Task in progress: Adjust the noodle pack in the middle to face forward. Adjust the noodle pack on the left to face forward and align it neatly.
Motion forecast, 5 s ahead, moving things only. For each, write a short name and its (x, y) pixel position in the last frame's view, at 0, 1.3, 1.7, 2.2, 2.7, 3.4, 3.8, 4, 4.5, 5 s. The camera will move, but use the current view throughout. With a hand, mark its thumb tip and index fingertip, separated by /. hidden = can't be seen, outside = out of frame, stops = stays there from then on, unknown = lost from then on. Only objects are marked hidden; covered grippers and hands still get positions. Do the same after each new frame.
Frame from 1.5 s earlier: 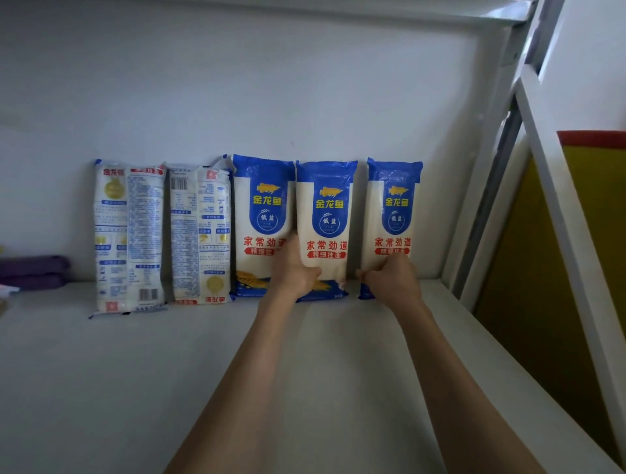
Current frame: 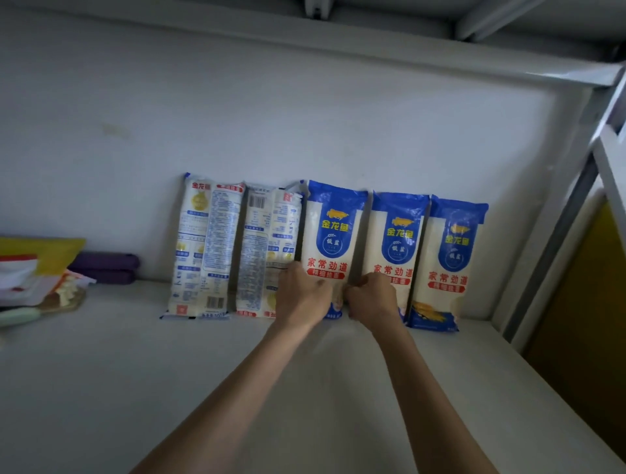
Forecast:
blue and white noodle pack: (268, 251) (270, 250) (269, 253) (282, 253) (321, 268) (300, 285) (294, 272) (294, 275) (287, 269) (271, 255)
blue and white noodle pack: (330, 250) (293, 238) stops
left hand: (325, 279)/(316, 269) (260, 246)/(261, 243) (268, 244)/(264, 239) (283, 262)/(277, 237) (293, 279)/(295, 240) (296, 213)/(294, 230) (288, 226)/(291, 228) (289, 229)/(293, 232) (290, 270)/(283, 250) (269, 279)/(259, 250)
right hand: (348, 287)/(351, 288) (277, 280)/(274, 272) (273, 279)/(279, 268) (314, 282)/(307, 299) (328, 265)/(320, 273) (317, 235)/(319, 235) (305, 269)/(315, 267) (294, 314)/(299, 289) (290, 321)/(294, 306) (272, 299)/(284, 286)

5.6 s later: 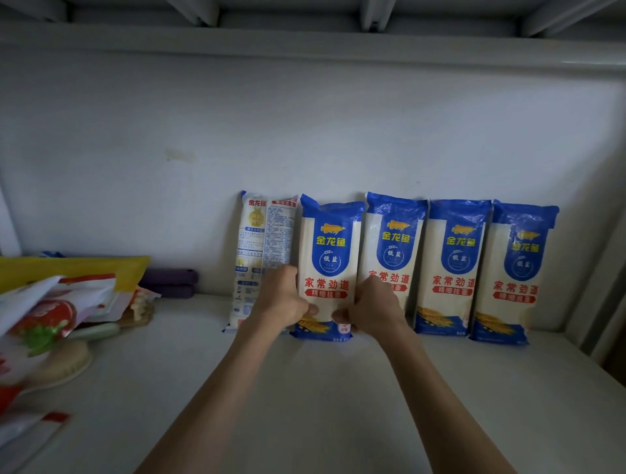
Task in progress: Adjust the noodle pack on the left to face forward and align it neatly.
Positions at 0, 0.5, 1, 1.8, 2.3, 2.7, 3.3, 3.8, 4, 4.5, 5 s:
blue and white noodle pack: (264, 259) (264, 259) (264, 259) (264, 259) (264, 259) (264, 259) (259, 265) (251, 271) (255, 268) (305, 261) (287, 269)
blue and white noodle pack: (329, 269) (328, 264) (328, 263) (329, 261) (330, 257) (319, 260) stops
left hand: (321, 312)/(309, 284) (320, 298)/(310, 278) (319, 299)/(303, 292) (327, 313)/(303, 288) (326, 308)/(304, 286) (292, 264)/(281, 272) (265, 243)/(262, 247) (251, 261)/(248, 245) (256, 253)/(252, 238) (294, 239)/(298, 225) (291, 225)/(295, 211)
right hand: (333, 314)/(348, 296) (336, 304)/(349, 295) (342, 314)/(350, 304) (362, 315)/(406, 290) (365, 319)/(408, 279) (360, 319)/(382, 286) (268, 318)/(273, 301) (260, 310)/(273, 296) (266, 286)/(269, 287) (307, 280)/(294, 279) (295, 284)/(277, 299)

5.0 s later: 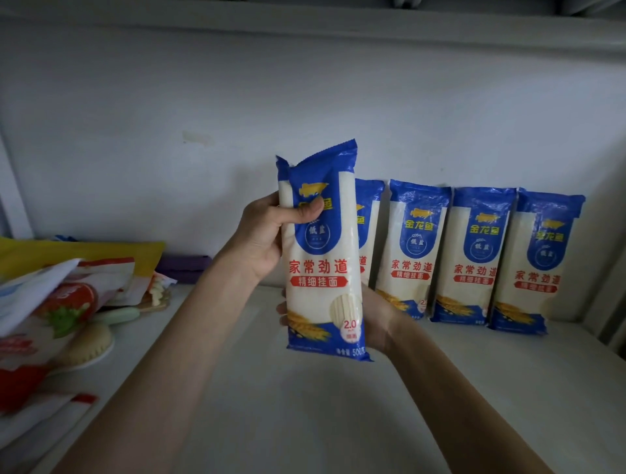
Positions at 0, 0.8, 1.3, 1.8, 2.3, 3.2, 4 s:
blue and white noodle pack: (321, 252) (304, 260) (281, 243) (286, 241) stops
left hand: (322, 209)/(322, 195) (300, 291)/(302, 262) (283, 261)/(275, 236) (284, 291)/(275, 261) (287, 292)/(274, 264) (296, 284)/(275, 262) (295, 283)/(273, 263)
right hand: (325, 269)/(307, 283) (314, 315)/(311, 284) (289, 316)/(299, 287) (285, 320)/(291, 293) (382, 287)/(432, 285) (436, 296)/(482, 286) (485, 298)/(547, 305)

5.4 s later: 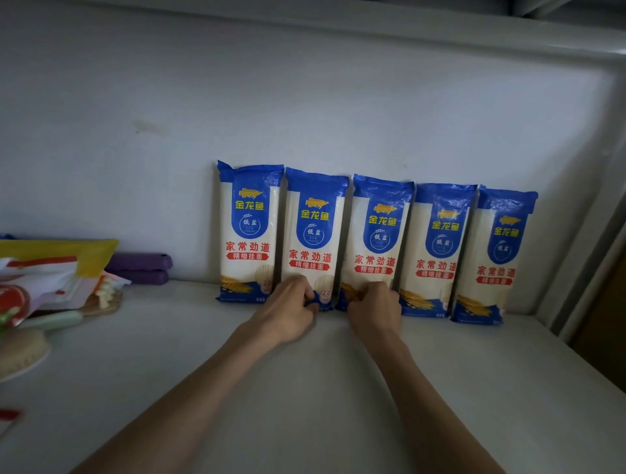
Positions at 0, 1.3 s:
left hand: (316, 302)/(313, 296) (294, 273)/(289, 272)

